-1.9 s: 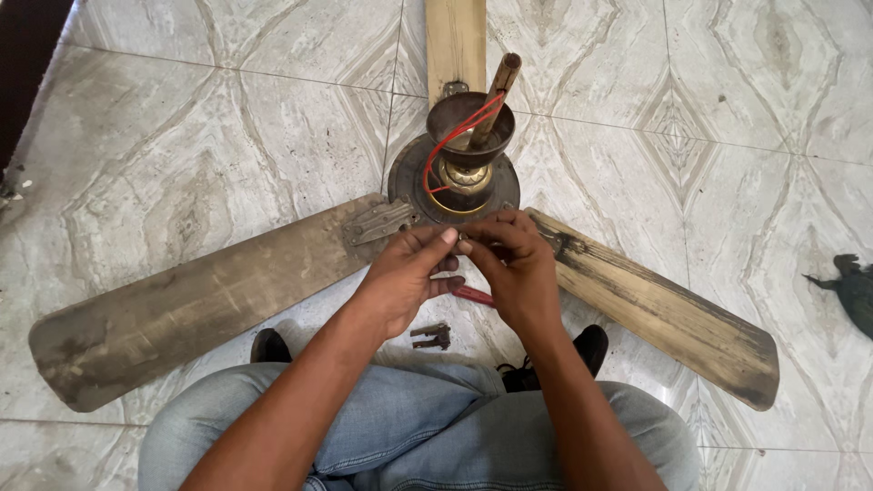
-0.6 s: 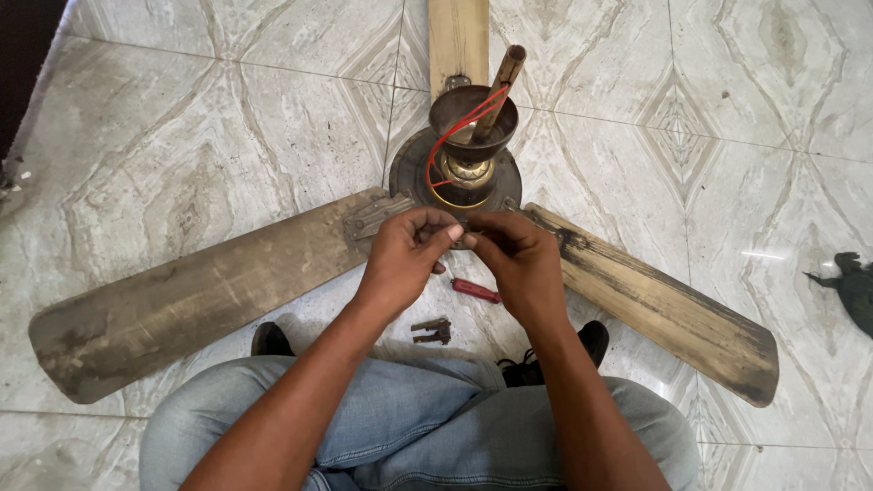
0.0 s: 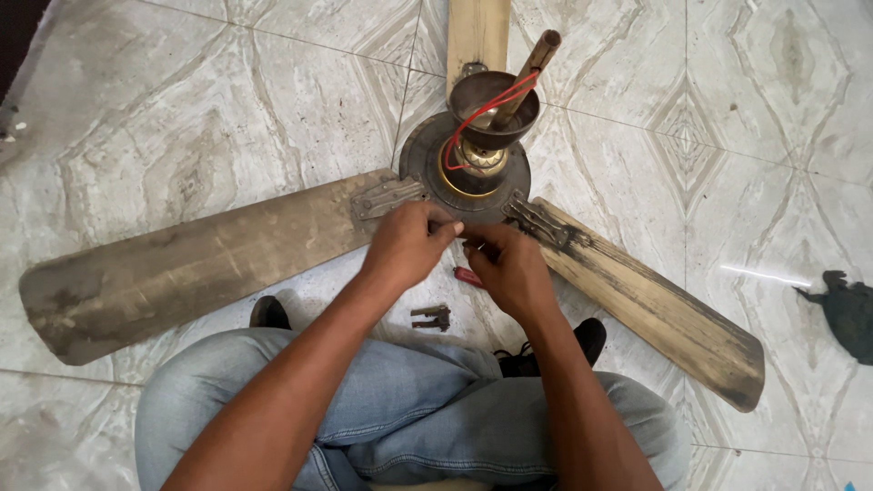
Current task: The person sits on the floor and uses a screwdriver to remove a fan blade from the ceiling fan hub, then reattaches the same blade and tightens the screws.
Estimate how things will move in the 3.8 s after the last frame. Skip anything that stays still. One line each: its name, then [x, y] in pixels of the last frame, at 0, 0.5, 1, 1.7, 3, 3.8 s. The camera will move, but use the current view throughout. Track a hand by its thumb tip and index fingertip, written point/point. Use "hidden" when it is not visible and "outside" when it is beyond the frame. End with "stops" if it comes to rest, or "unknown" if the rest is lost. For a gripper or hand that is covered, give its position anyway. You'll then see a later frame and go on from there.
dusty grey fan blade: [207, 265] [207, 265] [207, 265] [219, 262] [220, 277] [221, 277]
red-handled screwdriver: [476, 280] [476, 280] [476, 280] [516, 282] [484, 129] [462, 132]
small metal screw: [465, 240] hidden hidden [449, 301] stops
left hand: [462, 223]/[455, 221] [431, 219]/[406, 200] [431, 225]/[406, 210] [413, 232]/[404, 213] [405, 240]/[417, 169] [405, 241]/[418, 175]
right hand: [473, 254]/[465, 230] [444, 298]/[444, 294] [449, 298]/[450, 294] [468, 262]/[482, 267] [458, 173]/[474, 156] [452, 176]/[466, 156]

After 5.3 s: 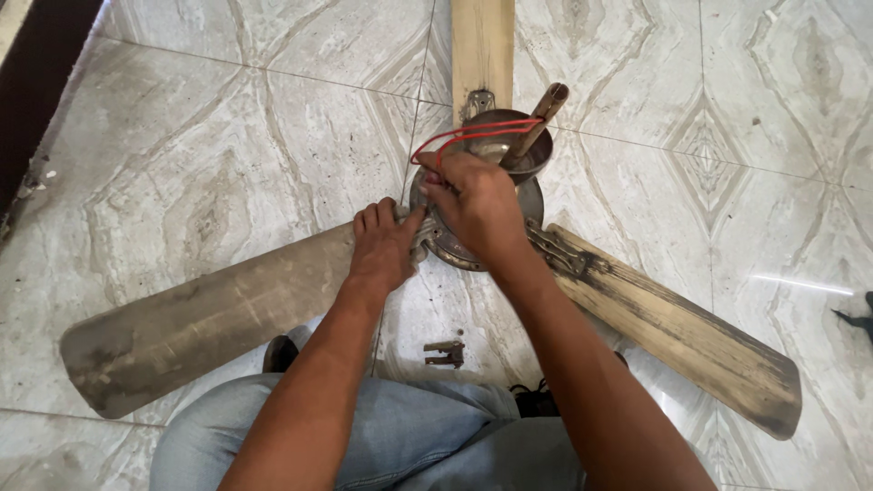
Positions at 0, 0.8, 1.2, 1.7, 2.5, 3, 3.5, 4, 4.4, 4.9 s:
dusty grey fan blade: [237, 311] [230, 315] [235, 312] [229, 308] [218, 304] [220, 307] [222, 307] [217, 307] [223, 310] [224, 312]
left hand: [412, 264]/[423, 207] [410, 269]/[386, 196] [410, 270]/[391, 211] [415, 264]/[393, 209] [406, 266]/[393, 203] stops
right hand: [426, 190]/[423, 161] [436, 181]/[447, 159] [445, 184]/[443, 161] [438, 178]/[433, 159] [441, 183]/[445, 154] stops

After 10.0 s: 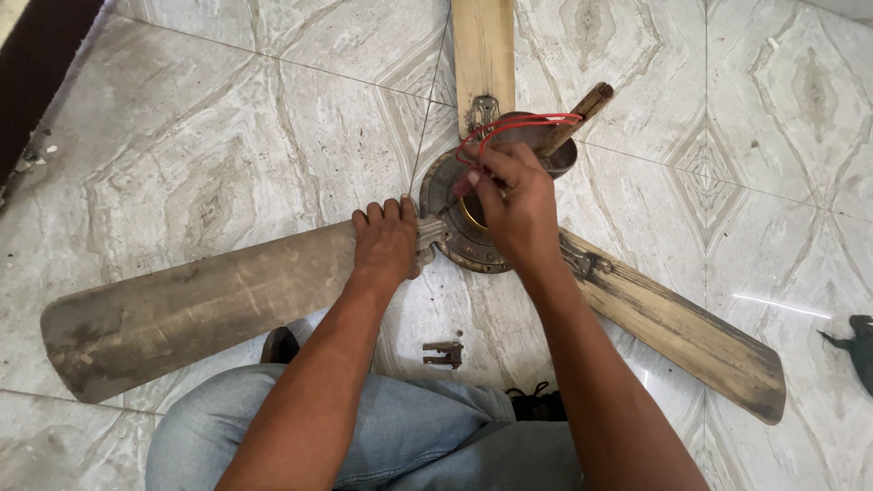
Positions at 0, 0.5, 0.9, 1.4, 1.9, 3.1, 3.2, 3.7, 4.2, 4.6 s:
dusty grey fan blade: [228, 297] [229, 296] [224, 297] [261, 302] [261, 303] [205, 300] [203, 307] [205, 300] [206, 290] [205, 290]
red-handled screwdriver: [460, 192] [495, 218] [514, 294] [519, 311] [525, 324] [505, 325] stops
ceiling fan hub with downrod and two tan blades: [488, 196] [488, 196] [503, 201] [512, 202] [524, 201] [500, 195] stops
left hand: [411, 272]/[403, 197] [413, 272]/[406, 197] [414, 273]/[406, 198] [423, 287]/[413, 197] [389, 297]/[396, 210] [385, 286]/[389, 193] [390, 290]/[389, 196] [383, 287]/[388, 193] stops
right hand: [475, 175]/[467, 151] [526, 214]/[531, 177] [485, 295]/[475, 284] [477, 316]/[475, 307] [476, 317]/[478, 303] [469, 235]/[473, 225] [457, 218]/[460, 208] [449, 218]/[450, 220] [444, 213]/[446, 213] [442, 212]/[442, 207]

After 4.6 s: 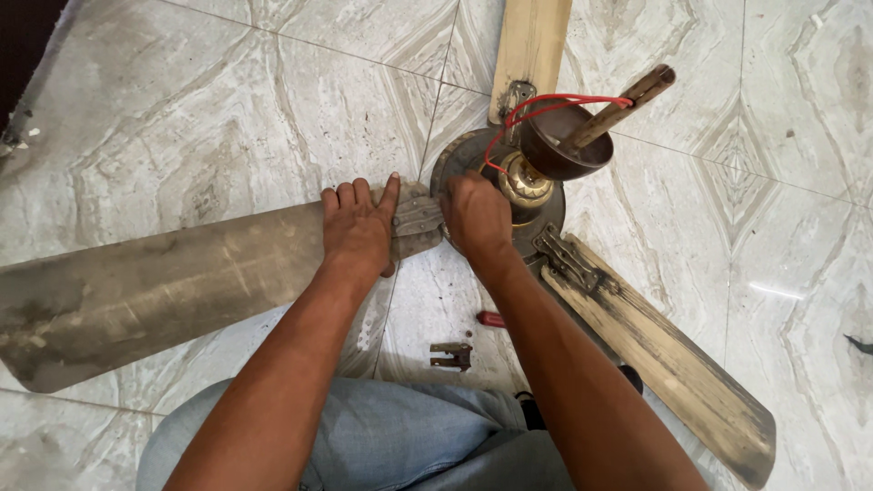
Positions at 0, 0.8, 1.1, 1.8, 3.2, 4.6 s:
dusty grey fan blade: [194, 276] [201, 281] [201, 276] [195, 290] [257, 277] [490, 192]
ceiling fan hub with downrod and two tan blades: [514, 184] [510, 183] [510, 180] [532, 175] stops
small metal screw: hidden hidden [446, 196] [498, 303] [473, 338] [473, 338]
left hand: [382, 276]/[392, 174] [381, 279]/[391, 178] [377, 266]/[394, 174] [365, 299]/[389, 199] [409, 285]/[451, 194] [377, 140]/[372, 125]
right hand: [449, 197]/[449, 193] [452, 195]/[442, 195] [449, 198]/[446, 189] [498, 309]/[502, 302] [543, 257]/[517, 263] [658, 264]/[651, 253]

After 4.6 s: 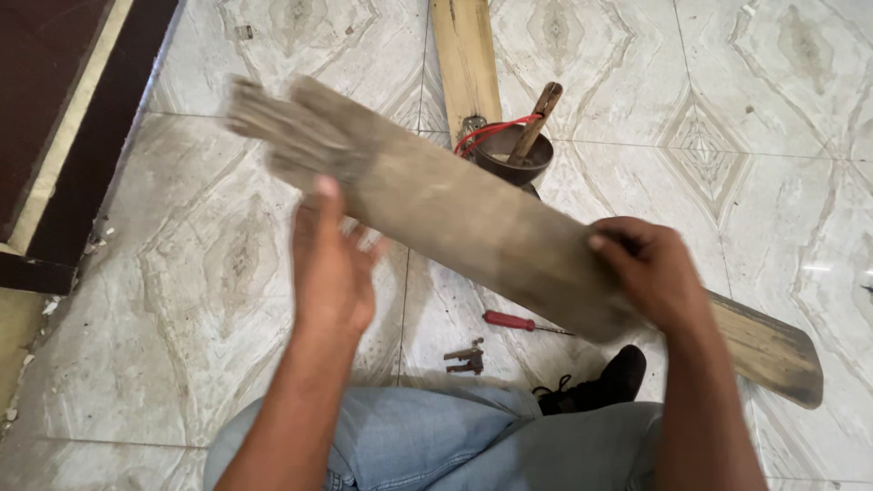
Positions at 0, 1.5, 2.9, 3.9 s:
dusty grey fan blade: [447, 211] [520, 260] [571, 258] [578, 260]
left hand: [328, 185]/[336, 177] [404, 231]/[420, 218] [394, 209]/[409, 214] [363, 208]/[396, 217]
right hand: [596, 243]/[593, 236] [548, 329]/[540, 229] [565, 299]/[573, 204] [564, 301]/[564, 201]

